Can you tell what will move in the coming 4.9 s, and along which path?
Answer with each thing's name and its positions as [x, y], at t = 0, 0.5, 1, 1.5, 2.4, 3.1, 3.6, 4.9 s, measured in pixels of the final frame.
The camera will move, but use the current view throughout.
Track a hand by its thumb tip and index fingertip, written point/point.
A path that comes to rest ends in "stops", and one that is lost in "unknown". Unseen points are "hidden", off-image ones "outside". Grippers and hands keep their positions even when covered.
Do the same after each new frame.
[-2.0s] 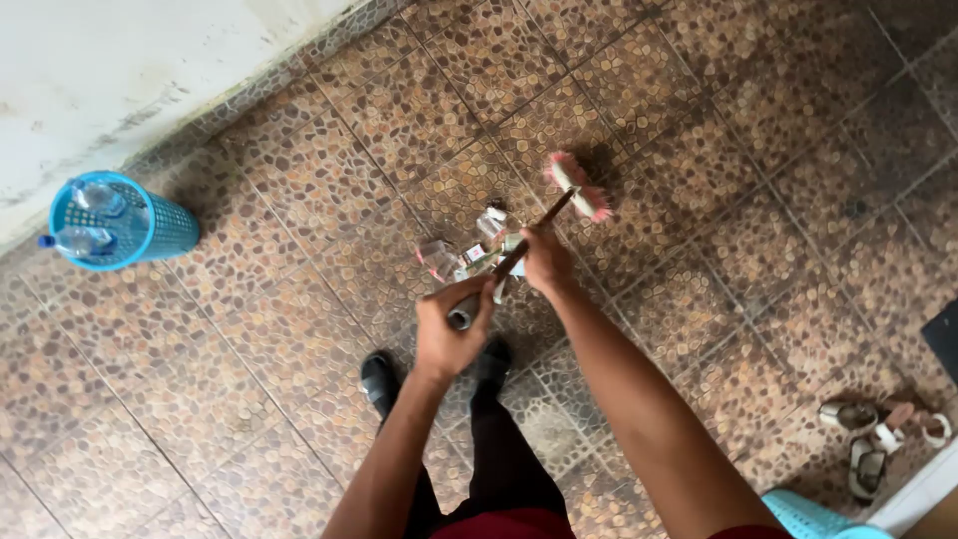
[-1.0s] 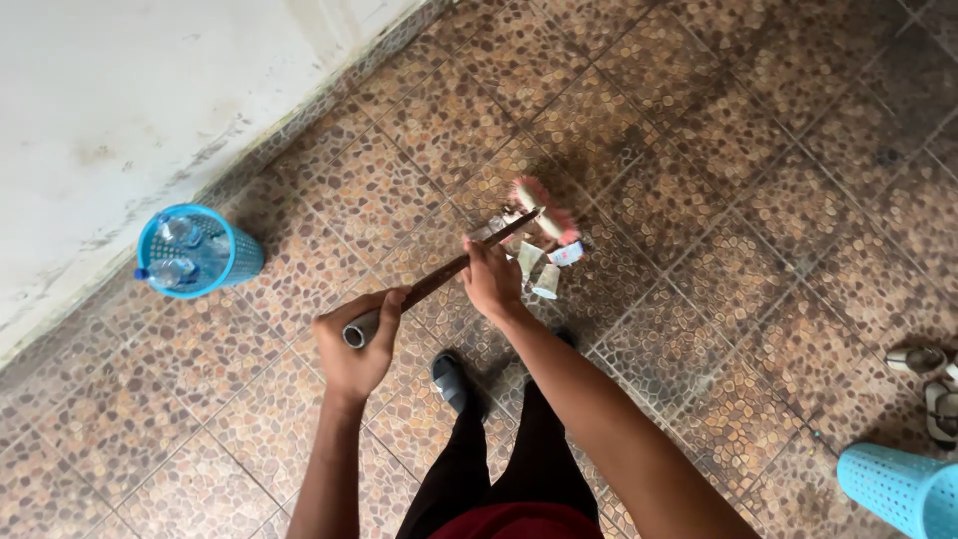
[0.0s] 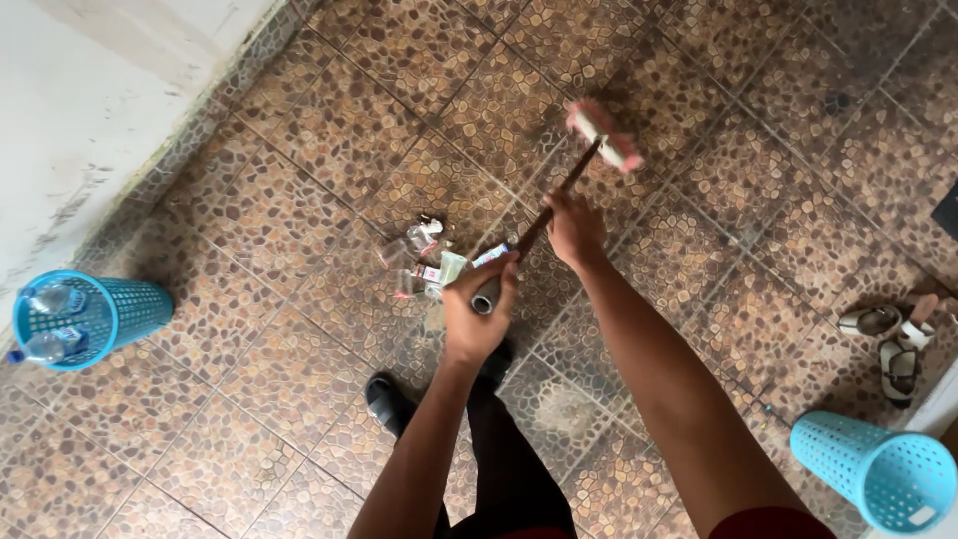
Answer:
broom with brown handle and pink bristles: [542, 222] [460, 238] [538, 223] [484, 258] [527, 247] [377, 331] [396, 337] [614, 303]
pile of plastic cups, cartons and wrappers: [442, 264] [442, 264] [442, 264] [442, 264] [442, 264] [437, 260] [437, 283] [437, 283]
left hand: [510, 267]/[513, 253] [379, 284]/[391, 282] [480, 278]/[486, 262] [430, 320]/[436, 300] [490, 292]/[496, 281] [294, 409]/[299, 400] [302, 418]/[312, 405] [605, 354]/[606, 343]
right hand: [553, 220]/[550, 196] [464, 239]/[459, 226] [539, 221]/[539, 210] [492, 246]/[487, 236] [535, 236]/[536, 220] [402, 307]/[400, 288] [422, 312]/[422, 290] [609, 291]/[609, 268]

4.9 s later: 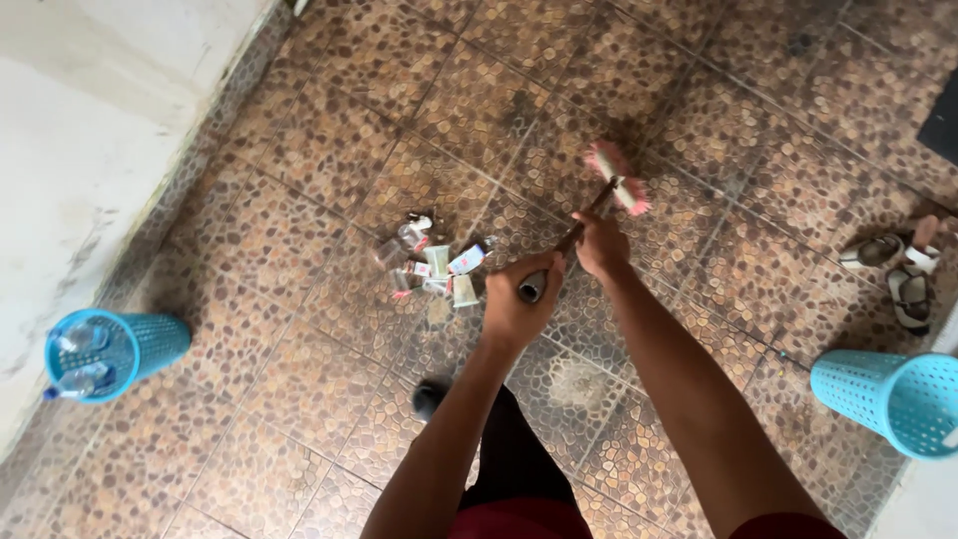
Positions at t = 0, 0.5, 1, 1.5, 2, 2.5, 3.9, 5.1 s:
broom with brown handle and pink bristles: [575, 235] [519, 262] [425, 333] [451, 345] [582, 305] [655, 318] [875, 344] [937, 199]
left hand: [557, 264]/[558, 256] [488, 301]/[489, 295] [360, 397]/[365, 389] [381, 423]/[386, 412] [575, 372]/[573, 363] [713, 385]/[706, 384] outside outside
right hand: [579, 236]/[575, 214] [530, 252]/[529, 232] [445, 308]/[448, 290] [472, 318]/[472, 296] [578, 277]/[573, 260] [630, 283]/[634, 254] [793, 281]/[784, 272] [859, 194]/[844, 187]

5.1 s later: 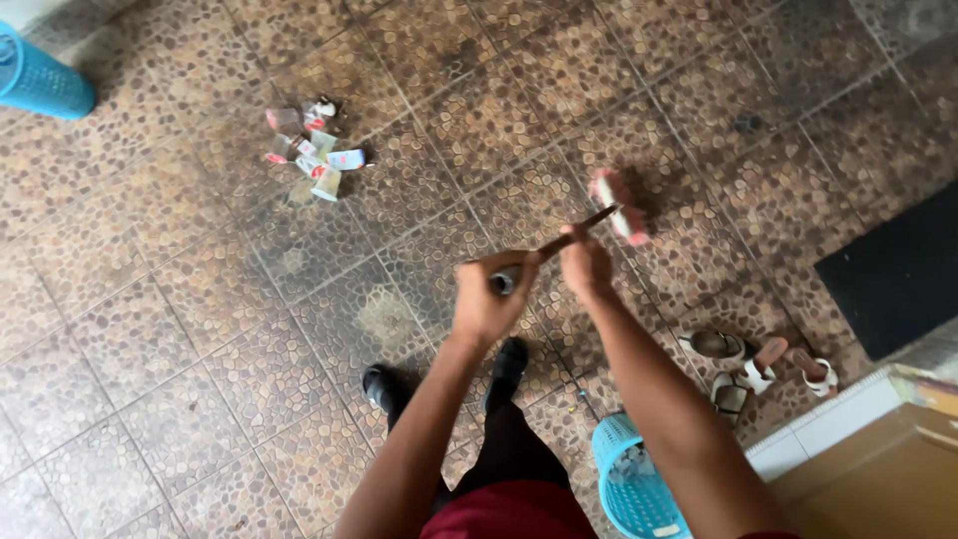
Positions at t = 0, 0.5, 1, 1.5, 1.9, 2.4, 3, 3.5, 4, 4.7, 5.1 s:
broom with brown handle and pink bristles: [561, 243] [489, 243] [573, 228] [517, 246] [415, 242] [321, 237] [279, 269] [405, 243] [376, 247] [259, 236] [360, 220]
left hand: [534, 258]/[540, 257] [425, 265]/[433, 262] [550, 247]/[556, 248] [478, 264]/[484, 267] [341, 247]/[345, 249] [219, 234]/[229, 240] [162, 277]/[175, 282] [332, 231]/[339, 235] [318, 233]/[326, 233] [142, 211]/[154, 224] [278, 204]/[286, 203]
right hand: [568, 241]/[563, 232] [496, 237]/[495, 230] [582, 219]/[580, 228] [535, 243]/[534, 237] [445, 240]/[449, 225] [363, 234]/[368, 229] [325, 260]/[327, 247] [438, 243]/[446, 236] [400, 249]/[415, 259] [302, 228]/[311, 222] [398, 218]/[402, 208]

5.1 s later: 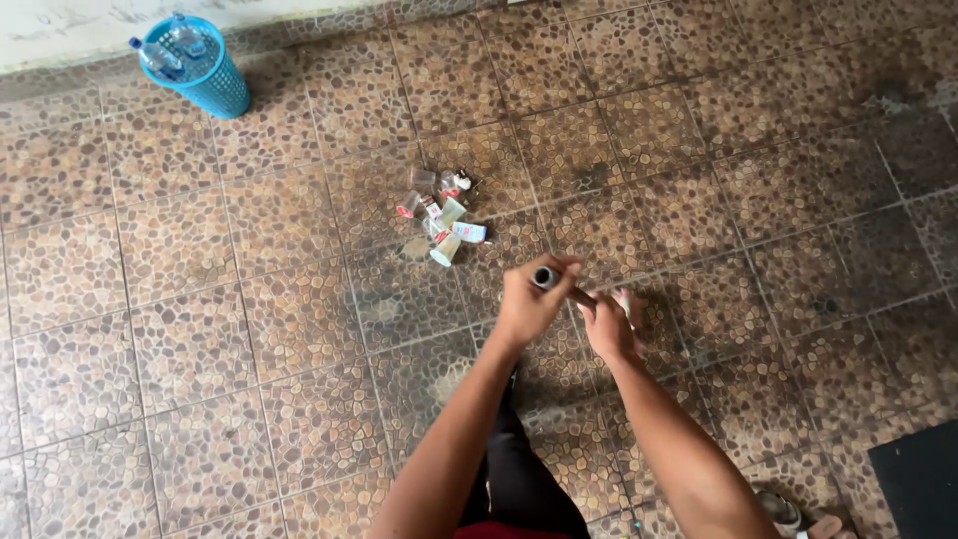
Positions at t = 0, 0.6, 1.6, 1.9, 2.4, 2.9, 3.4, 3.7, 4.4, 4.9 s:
broom with brown handle and pink bristles: [584, 299] [562, 263] [533, 268] [497, 261] [417, 187] [388, 164] [472, 204] [484, 213] [431, 152] [357, 108]
pile of plastic cups, cartons and wrappers: [442, 214] [442, 214] [442, 214] [442, 214] [422, 212] [380, 190] [341, 168] [341, 168] [375, 194] [298, 150]
left hand: [578, 272]/[576, 273] [594, 197]/[575, 219] [505, 198]/[508, 215] [474, 189]/[477, 206] [384, 92]/[386, 115] [324, 66]/[324, 94] [429, 133]/[431, 142] [461, 135]/[456, 150] [422, 33]/[419, 59] outside
right hand: [584, 304]/[587, 296] [546, 270]/[558, 280] [534, 281]/[543, 280] [504, 273]/[515, 277] [429, 203]/[439, 202] [406, 184]/[417, 177] [483, 221]/[496, 222] [493, 229]/[506, 236] [434, 172]/[449, 186] [380, 134]/[397, 148]

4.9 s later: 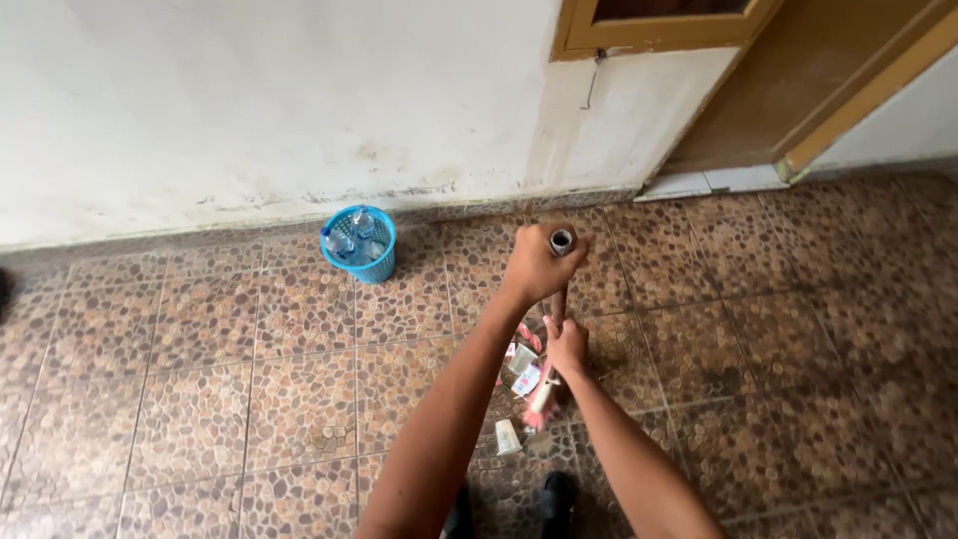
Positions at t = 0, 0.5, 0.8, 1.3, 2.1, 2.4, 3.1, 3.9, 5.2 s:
broom with brown handle and pink bristles: [557, 314] [531, 335] [510, 327] [486, 294] [512, 375] [501, 385] [484, 423] [391, 348] [545, 345]
pile of plastic cups, cartons and wrappers: [521, 370] [501, 353] [494, 347] [479, 324] [484, 314] stops
left hand: [591, 239]/[577, 255] [529, 252]/[524, 266] [525, 246]/[516, 261] [507, 226]/[494, 245] [524, 301]/[516, 315] [506, 311]/[503, 322] [476, 354]/[471, 363] [378, 291]/[373, 301] [509, 294]/[509, 305]
right hand: [546, 316]/[557, 326] [534, 348]/[543, 358] [508, 334]/[516, 343] [486, 298]/[497, 297] [511, 379]/[525, 388] [500, 381]/[512, 387] [497, 422]/[510, 428] [417, 352]/[429, 359] [559, 362]/[573, 352]

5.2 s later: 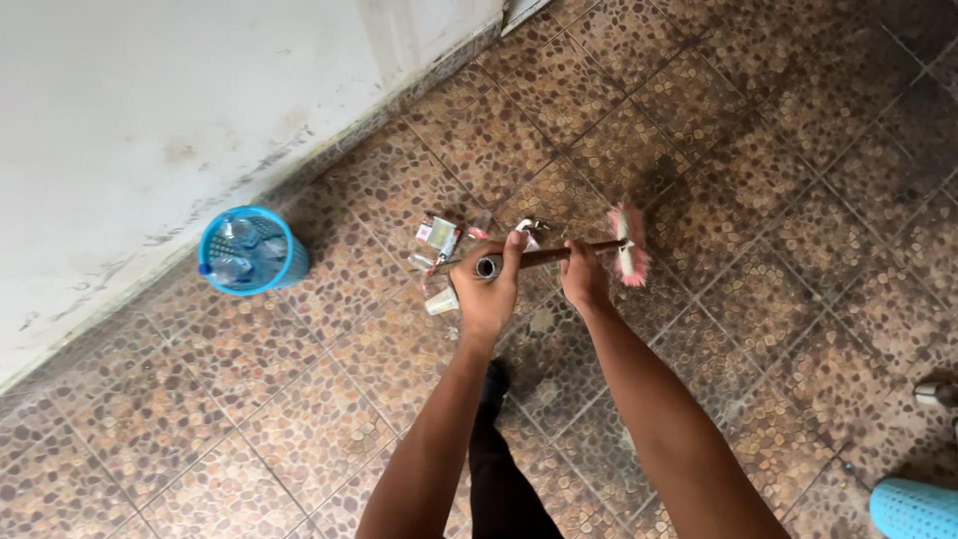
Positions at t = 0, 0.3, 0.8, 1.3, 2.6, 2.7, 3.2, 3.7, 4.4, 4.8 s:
broom with brown handle and pink bristles: [557, 255] [563, 234] [441, 251] [431, 254] [345, 271] [375, 268] [544, 286] [650, 310] [650, 322] [596, 316]
pile of plastic cups, cartons and wrappers: [457, 249] [457, 249] [461, 246] [448, 252] [423, 253] [439, 260] stops
left hand: [517, 235]/[519, 244] [544, 216]/[546, 224] [376, 228]/[391, 241] [338, 236]/[356, 246] [215, 268]/[241, 277] [261, 257]/[283, 266] [495, 258]/[499, 267] [636, 290]/[636, 297] [636, 308]/[635, 310] [554, 293]/[555, 307]
right hand: [561, 257]/[568, 239] [564, 239]/[566, 222] [447, 257]/[449, 245] [450, 258]/[454, 242] [377, 276]/[382, 261] [406, 268]/[412, 261] [548, 292]/[557, 278] [635, 321]/[640, 307] [637, 323]/[640, 316] [566, 320]/[580, 307]

